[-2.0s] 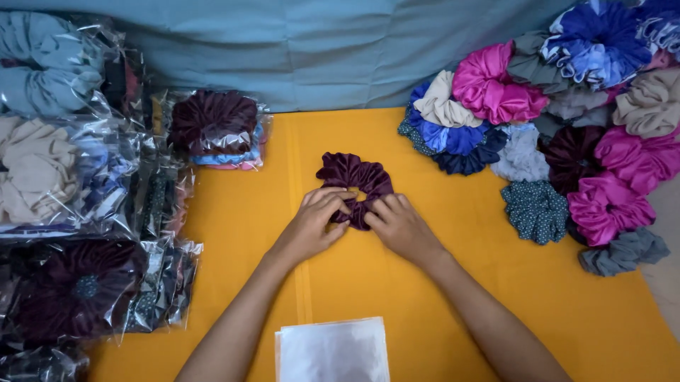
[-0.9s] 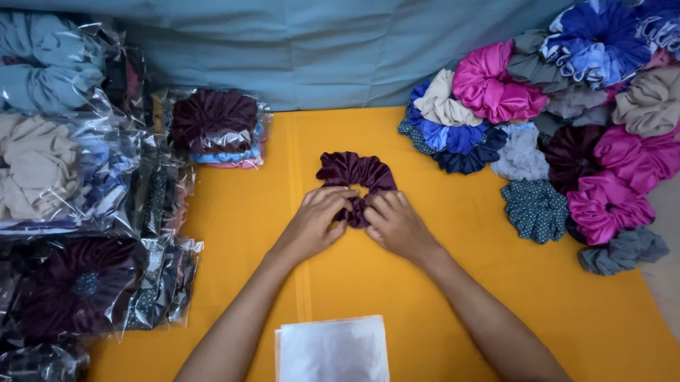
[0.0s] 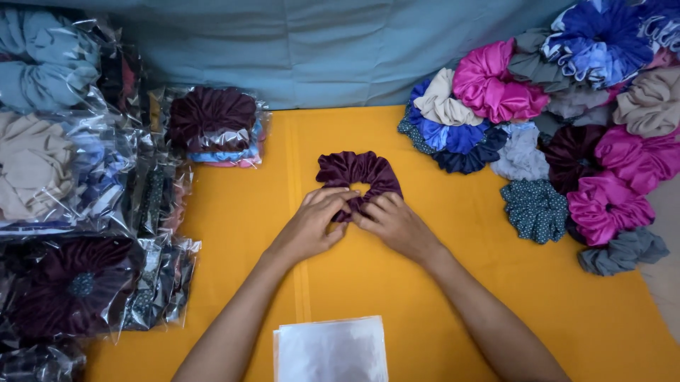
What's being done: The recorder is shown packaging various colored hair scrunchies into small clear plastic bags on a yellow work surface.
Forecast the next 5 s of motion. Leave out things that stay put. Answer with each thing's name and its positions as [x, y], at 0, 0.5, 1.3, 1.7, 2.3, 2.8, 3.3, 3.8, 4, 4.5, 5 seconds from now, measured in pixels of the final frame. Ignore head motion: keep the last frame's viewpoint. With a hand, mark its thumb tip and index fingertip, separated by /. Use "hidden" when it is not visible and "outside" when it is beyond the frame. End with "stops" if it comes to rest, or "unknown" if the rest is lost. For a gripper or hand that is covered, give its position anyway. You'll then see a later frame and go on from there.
left hand: [345, 227]/[348, 215] [357, 222]/[357, 212] [339, 218]/[347, 207] [332, 219]/[355, 209] [341, 215]/[344, 209] [348, 220]/[345, 216] [338, 218]/[348, 216] [339, 224]/[341, 215] [338, 225]/[341, 217] [332, 214]/[345, 213] [338, 217]/[342, 216]

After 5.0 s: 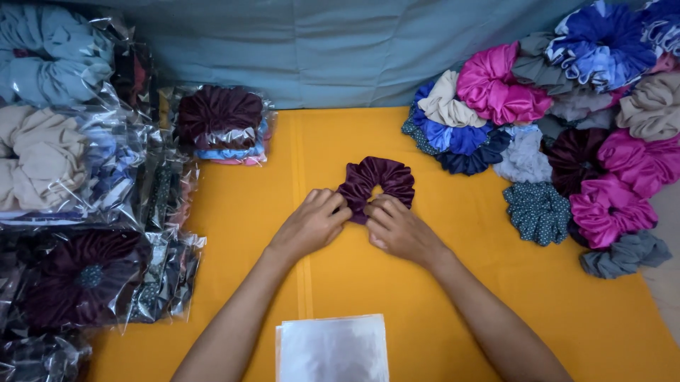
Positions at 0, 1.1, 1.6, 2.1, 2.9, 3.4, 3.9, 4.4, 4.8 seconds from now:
left hand: [343, 216]/[346, 215] [353, 221]/[359, 217] [350, 211]/[354, 207] [355, 222]/[355, 222] [360, 225]/[360, 223] [357, 223]/[358, 221] [354, 213]/[356, 210] [355, 218]/[353, 204] [350, 209]/[353, 205]
right hand: [363, 230]/[367, 223] [372, 221]/[369, 223] [375, 225]/[377, 221] [367, 231]/[372, 221] [366, 224]/[371, 219] [367, 234]/[365, 222] [378, 223]/[375, 221] [371, 220]/[378, 216] [383, 214]/[378, 212]

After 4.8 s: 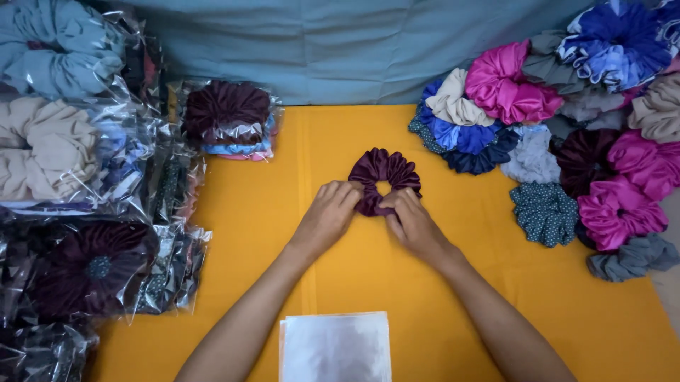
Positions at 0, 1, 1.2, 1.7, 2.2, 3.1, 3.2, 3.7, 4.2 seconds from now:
left hand: [354, 207]/[358, 202] [367, 212]/[363, 203] [359, 206]/[358, 209] [364, 222]/[367, 219] [361, 217]/[358, 205] [355, 219]/[363, 216] [356, 221]/[360, 217] [352, 215]/[355, 211] [358, 220]/[359, 214]
right hand: [387, 211]/[382, 210] [386, 204]/[391, 215] [379, 213]/[388, 214] [371, 229]/[376, 220] [374, 224]/[379, 222] [382, 224]/[375, 229] [374, 232]/[375, 227] [378, 221]/[378, 221] [381, 223]/[378, 220]

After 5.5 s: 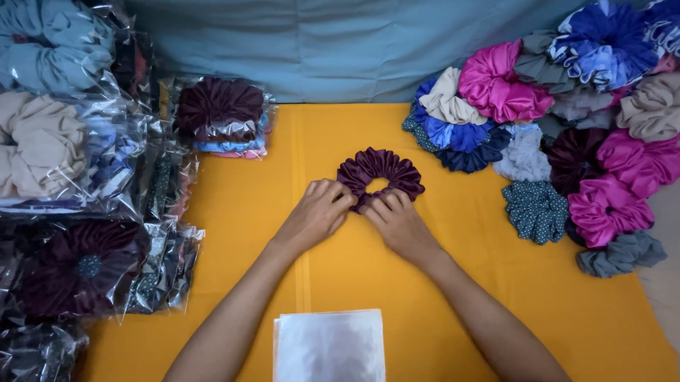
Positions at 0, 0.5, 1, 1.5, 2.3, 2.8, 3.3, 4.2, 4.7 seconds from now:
maroon satin scrunchie: [379, 184] [379, 184] [375, 188] [377, 188] [375, 191] [375, 191] [375, 191] [386, 196] [426, 208]
small clear plastic bag: [330, 347] [330, 347] [330, 347] [330, 347] [330, 347] [332, 347] [329, 324] [318, 250] [350, 219]
left hand: [346, 209]/[350, 206] [346, 209]/[358, 198] [355, 217]/[355, 212] [347, 210]/[356, 211] [329, 194]/[334, 190] [341, 273]/[332, 267] [330, 286]/[335, 285] [302, 203]/[316, 209] [324, 183]/[336, 180]
right hand: [371, 215]/[367, 213] [366, 214]/[374, 213] [369, 227]/[375, 214] [374, 219]/[371, 219] [349, 276]/[356, 272] [355, 311]/[359, 313] [357, 286]/[355, 282] [382, 191]/[358, 188] [420, 201]/[403, 184]

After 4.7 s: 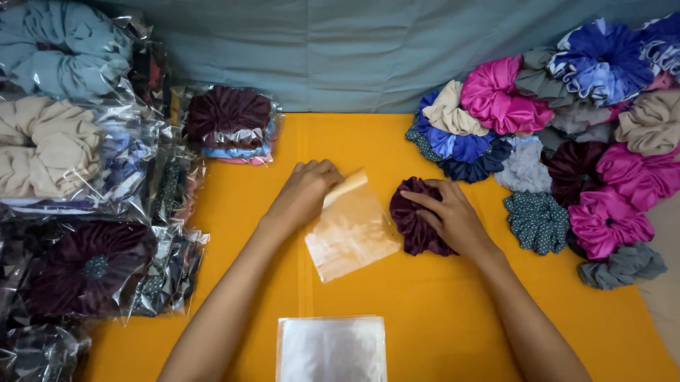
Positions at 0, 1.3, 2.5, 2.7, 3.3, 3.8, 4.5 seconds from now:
maroon satin scrunchie: [425, 216] [389, 241] [382, 252] [381, 244] [373, 230] [368, 224] [364, 213]
small clear plastic bag: [351, 227] [345, 193] [344, 190] [344, 189] [339, 178] stops
left hand: [326, 192]/[338, 189] [342, 224]/[341, 222] [336, 233]/[365, 206] [340, 238]/[368, 209] [336, 234]/[372, 209] [329, 216]/[322, 210] [336, 216]/[328, 214]
right hand: [420, 210]/[403, 193] [382, 234]/[365, 218] [369, 246]/[355, 235] [369, 237]/[363, 224] [368, 216]/[377, 175] [365, 209]/[371, 173] [355, 193]/[366, 167]

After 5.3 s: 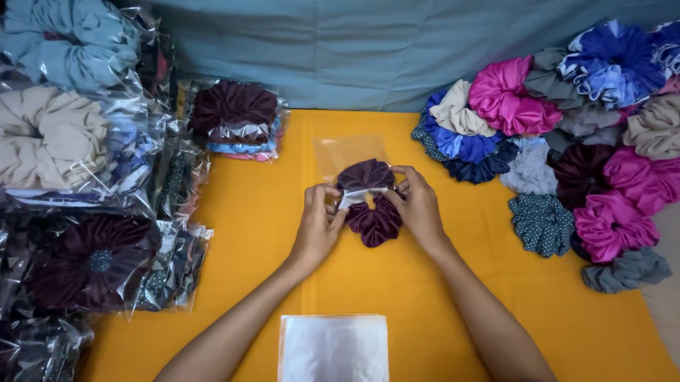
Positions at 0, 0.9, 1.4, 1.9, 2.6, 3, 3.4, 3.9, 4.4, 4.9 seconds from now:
maroon satin scrunchie: [370, 202] [361, 200] [361, 196] [365, 197] [365, 194] [361, 190] [377, 204] [375, 201] [371, 195] [368, 189]
small clear plastic bag: [357, 176] [351, 176] [354, 176] [358, 181] [357, 181] [356, 179] [374, 190] [372, 191] [367, 188] [366, 188]
left hand: [344, 211]/[335, 197] [347, 213]/[333, 193] [344, 205]/[333, 190] [348, 210]/[333, 190] [348, 208]/[335, 189] [345, 210]/[335, 188] [353, 222]/[351, 199] [369, 267]/[363, 248] [371, 277]/[363, 244] [360, 261]/[357, 231]
right hand: [387, 194]/[393, 170] [386, 192]/[388, 174] [391, 198]/[389, 174] [402, 202]/[402, 180] [360, 225]/[356, 198] [351, 209]/[347, 176] [369, 220]/[363, 190] [366, 216]/[362, 185] [361, 208]/[355, 176] [354, 200]/[357, 171]

